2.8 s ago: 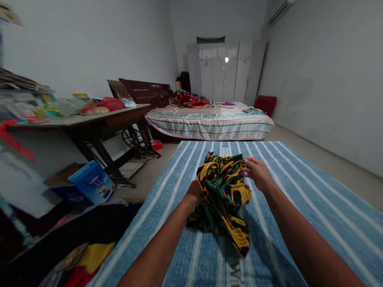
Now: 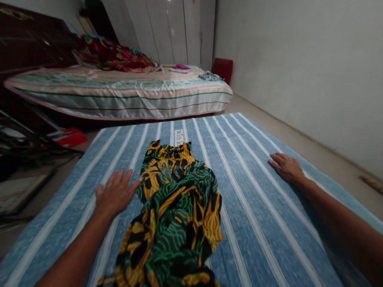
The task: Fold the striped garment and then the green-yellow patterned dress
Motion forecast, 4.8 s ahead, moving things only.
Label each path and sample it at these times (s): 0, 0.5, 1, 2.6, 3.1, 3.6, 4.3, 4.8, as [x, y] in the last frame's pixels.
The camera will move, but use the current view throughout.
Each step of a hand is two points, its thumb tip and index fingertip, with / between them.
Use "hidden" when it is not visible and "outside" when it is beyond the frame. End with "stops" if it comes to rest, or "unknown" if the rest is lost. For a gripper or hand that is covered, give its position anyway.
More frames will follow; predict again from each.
green-yellow patterned dress: [172, 207] [172, 207] [172, 207] [172, 207] [172, 207] [172, 207] [172, 207] [187, 206]
left hand: [138, 177]/[132, 172] [122, 250]/[120, 228] outside unknown
right hand: [273, 158]/[274, 154] [288, 254]/[280, 225] outside outside outside outside outside outside

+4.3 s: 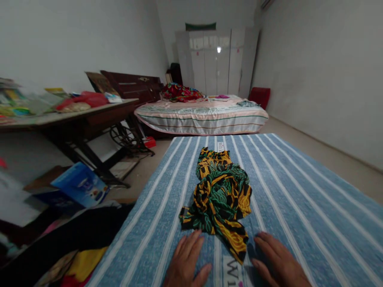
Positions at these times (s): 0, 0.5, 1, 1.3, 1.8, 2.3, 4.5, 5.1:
green-yellow patterned dress: [220, 193] [222, 191] [229, 194] [231, 197] [230, 195] [226, 189] [210, 167] [213, 172]
left hand: [204, 264]/[204, 237] [199, 212]/[203, 211] [157, 182]/[158, 182] [139, 187]/[139, 188] [148, 181]/[147, 183] [195, 178]/[190, 170] [182, 134]/[181, 131] [188, 174]/[187, 176]
right hand: [256, 262]/[252, 240] [235, 223]/[231, 228] [283, 220]/[278, 217] [301, 224]/[298, 223] [305, 222]/[301, 222] unknown

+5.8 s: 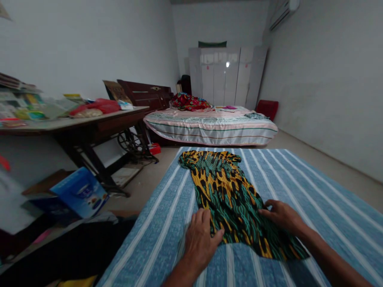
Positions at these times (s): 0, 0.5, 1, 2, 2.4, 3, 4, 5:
green-yellow patterned dress: [227, 191] [226, 192] [224, 185] [219, 186] [213, 192] stops
left hand: [218, 230]/[212, 213] [221, 231]/[224, 229] [181, 211]/[182, 208] [173, 226]/[180, 219] [144, 262]/[151, 245] [150, 251]/[154, 242] [162, 248]/[154, 257] [238, 249]/[242, 249]
right hand: [260, 210]/[263, 208] [273, 219]/[273, 227] [290, 182]/[287, 184] [232, 232]/[226, 235] [223, 251]/[220, 257] [280, 222]/[271, 219] [258, 173]/[252, 169] [264, 216]/[259, 216]

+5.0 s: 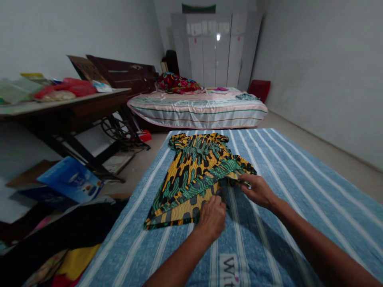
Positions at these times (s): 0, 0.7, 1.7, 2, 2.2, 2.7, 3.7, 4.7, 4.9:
green-yellow patterned dress: [197, 170] [196, 167] [201, 170] [199, 172] [198, 170] [202, 170] [206, 174] stops
left hand: [219, 211]/[223, 212] [206, 189]/[209, 188] [219, 219]/[225, 212] [220, 215]/[223, 218] [219, 213]/[222, 216] [219, 213]/[222, 218] [222, 221]/[225, 223] [224, 221]/[225, 225] [206, 220]/[209, 221]
right hand: [242, 185]/[238, 185] [231, 170]/[229, 170] [227, 213]/[227, 215] [234, 197]/[233, 201] [243, 174]/[245, 168] [265, 171]/[261, 169] unknown

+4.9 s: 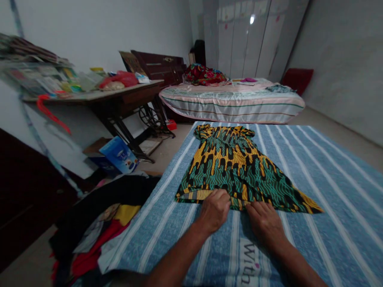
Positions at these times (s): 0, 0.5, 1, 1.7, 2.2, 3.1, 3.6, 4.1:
left hand: [227, 202]/[229, 204] [177, 198]/[180, 195] [171, 194]/[173, 198] [233, 201]/[235, 203] [241, 199]/[240, 202] [241, 209]/[240, 210] [233, 210]/[232, 211] [174, 202]/[177, 197]

